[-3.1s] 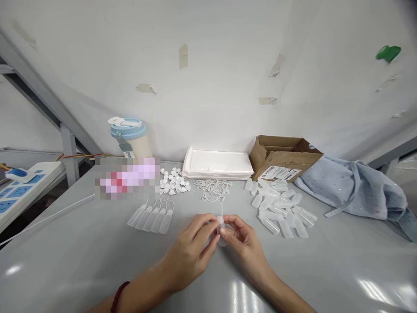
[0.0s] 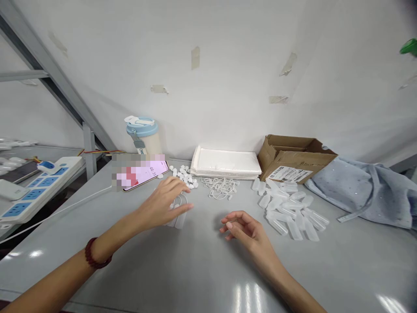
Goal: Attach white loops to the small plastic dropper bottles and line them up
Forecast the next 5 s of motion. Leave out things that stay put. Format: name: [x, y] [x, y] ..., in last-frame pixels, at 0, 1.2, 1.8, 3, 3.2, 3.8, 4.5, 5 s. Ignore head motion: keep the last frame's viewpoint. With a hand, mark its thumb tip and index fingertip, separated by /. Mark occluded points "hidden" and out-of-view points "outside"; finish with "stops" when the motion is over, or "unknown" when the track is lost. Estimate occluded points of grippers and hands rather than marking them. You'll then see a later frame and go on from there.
translucent dropper bottle: hidden [265, 204] [244, 211] [225, 236] [225, 236] [222, 236] [219, 237] [201, 226]
white curved loop tip: hidden [213, 202] [211, 204] [216, 215] [216, 214] [222, 209] [220, 209] [203, 204]
left hand: [191, 205]/[190, 195] [211, 209]/[216, 213] [210, 215]/[216, 217] [220, 223]/[224, 231] [220, 223]/[223, 234] [216, 247]/[227, 226] [215, 247]/[222, 229] [198, 233]/[205, 220]
right hand: [228, 220]/[227, 220] [261, 201]/[262, 198] [243, 213]/[238, 206] [225, 233]/[218, 220] [223, 232]/[218, 221] [225, 230]/[223, 227] [220, 229]/[219, 224] [214, 235]/[214, 224]

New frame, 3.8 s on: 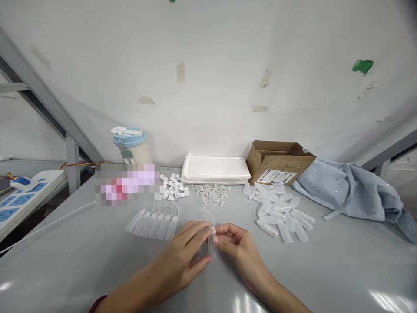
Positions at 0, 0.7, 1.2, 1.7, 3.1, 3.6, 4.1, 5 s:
translucent dropper bottle: [212, 244] [208, 246] [191, 236] [178, 230] stops
translucent dropper bottle: hidden hidden hidden hidden hidden [265, 219] [262, 223] [222, 238]
white curved loop tip: [212, 217] [209, 216] [193, 213] [181, 209] hidden [183, 209] stops
white curved loop tip: hidden hidden hidden hidden hidden [204, 183] [205, 183] [214, 219]
left hand: [207, 257]/[217, 233] [206, 257]/[212, 237] [189, 243]/[196, 229] [174, 235]/[182, 223] [199, 200]/[201, 205] [208, 180]/[207, 182] [209, 184]/[206, 181] [210, 237]/[224, 233]
right hand: [214, 238]/[213, 235] [210, 237]/[210, 232] [204, 245]/[204, 233] [213, 231]/[214, 225] [261, 203]/[261, 207] [266, 225]/[262, 219] [266, 227]/[260, 223] [221, 239]/[216, 222]

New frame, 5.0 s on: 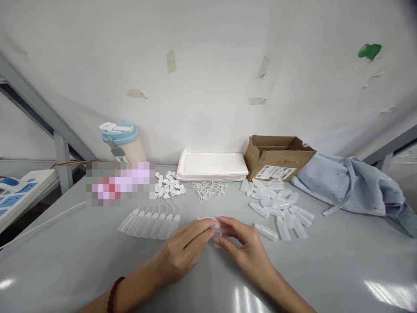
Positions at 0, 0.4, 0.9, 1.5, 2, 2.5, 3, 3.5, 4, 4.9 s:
translucent dropper bottle: [218, 237] [216, 238] [210, 247] [180, 231] [179, 230] stops
translucent dropper bottle: hidden hidden hidden hidden hidden hidden [260, 215] [262, 221] [243, 216] [220, 239]
white curved loop tip: [209, 218] [215, 210] [209, 218] [183, 209] [182, 209] [182, 210] hidden hidden hidden [182, 208]
white curved loop tip: hidden hidden hidden hidden hidden hidden hidden [204, 195] [211, 205] [215, 214]
left hand: [204, 236]/[218, 233] [204, 239]/[216, 229] [208, 256]/[215, 236] [178, 240]/[185, 223] [174, 238]/[184, 223] [178, 238]/[185, 221] [202, 198]/[201, 198] [205, 195]/[205, 200] [210, 206]/[215, 206] [208, 235]/[218, 233]
right hand: [216, 238]/[212, 221] [214, 236]/[214, 226] [207, 243]/[209, 236] [203, 250]/[207, 232] [208, 241]/[211, 227] [220, 227]/[223, 217] [256, 219]/[251, 209] [264, 224]/[259, 220] [240, 217]/[242, 211] [217, 236]/[215, 229]

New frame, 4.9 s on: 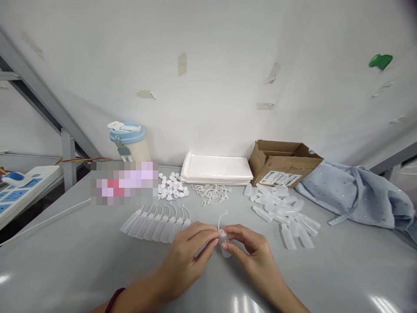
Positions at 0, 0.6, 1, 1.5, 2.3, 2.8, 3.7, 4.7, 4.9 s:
translucent dropper bottle: [225, 245] [226, 245] [219, 243] [194, 233] [191, 237] [191, 236] [206, 235] stops
translucent dropper bottle: hidden hidden hidden hidden hidden hidden [263, 213] [242, 215] [233, 221]
white curved loop tip: [220, 219] [225, 217] [218, 216] [208, 215] [194, 214] [194, 213] [206, 214] stops
white curved loop tip: hidden hidden hidden hidden hidden hidden [207, 201] [215, 190] [225, 198]
left hand: [214, 241]/[223, 239] [221, 260]/[227, 230] [214, 249]/[225, 232] [190, 243]/[200, 230] [186, 247]/[199, 231] [185, 243]/[200, 229] [202, 204]/[206, 206] [212, 188]/[214, 192] [223, 195]/[226, 201]
right hand: [222, 242]/[219, 234] [229, 236]/[219, 228] [223, 236]/[210, 231] [217, 242]/[213, 232] [219, 237]/[215, 231] [221, 234]/[216, 232] [259, 208]/[257, 204] [242, 217]/[241, 204] [235, 225]/[233, 209]

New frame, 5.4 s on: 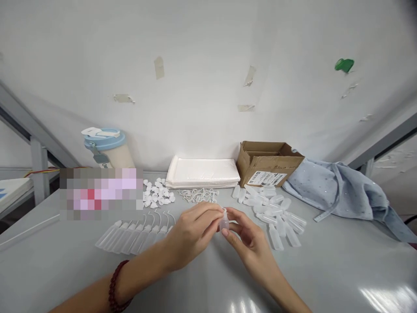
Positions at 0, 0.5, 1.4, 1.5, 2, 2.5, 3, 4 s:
translucent dropper bottle: [224, 224] [224, 225] [235, 219] [235, 219] [227, 230] [228, 230] [226, 231] [218, 236]
white curved loop tip: [223, 210] [223, 211] [229, 205] [229, 205] [226, 211] [227, 205] [222, 207] [215, 212]
left hand: [216, 219]/[227, 221] [203, 226]/[215, 226] [209, 208]/[211, 209] [202, 202]/[204, 198] [225, 236]/[235, 230] [192, 230]/[198, 227] [191, 257]/[199, 245] [191, 262]/[193, 256]
right hand: [224, 228]/[221, 210] [222, 229]/[222, 212] [232, 221]/[237, 214] [232, 222]/[238, 214] [222, 238]/[228, 222] [228, 225]/[228, 218] [224, 225]/[224, 220] [217, 231]/[217, 227]

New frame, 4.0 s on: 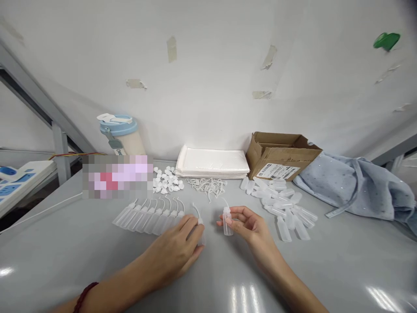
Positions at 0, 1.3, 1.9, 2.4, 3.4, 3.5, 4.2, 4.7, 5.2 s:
translucent dropper bottle: [200, 231] [193, 230] [189, 231] [185, 229] [190, 231] [191, 230] [185, 227] [183, 227] [184, 232]
translucent dropper bottle: [227, 223] [220, 230] [219, 231] [217, 231] [213, 230] [214, 229] [211, 227] [205, 218] [199, 223]
white curved loop tip: [225, 200] [215, 207] [213, 208] [211, 209] [209, 208] [209, 207] [208, 204] [205, 198] [198, 201]
left hand: [199, 244]/[202, 239] [191, 237]/[198, 225] [188, 238]/[196, 224] [180, 238]/[193, 224] [192, 238]/[198, 223] [193, 239]/[201, 225] [183, 237]/[193, 232] [185, 237]/[192, 226] [197, 243]/[197, 210]
right hand: [227, 217]/[226, 214] [217, 224]/[218, 221] [216, 226]/[217, 222] [214, 224]/[214, 222] [212, 223]/[211, 220] [212, 223]/[211, 220] [212, 221]/[210, 218] [206, 212]/[206, 210] [200, 217]/[200, 215]

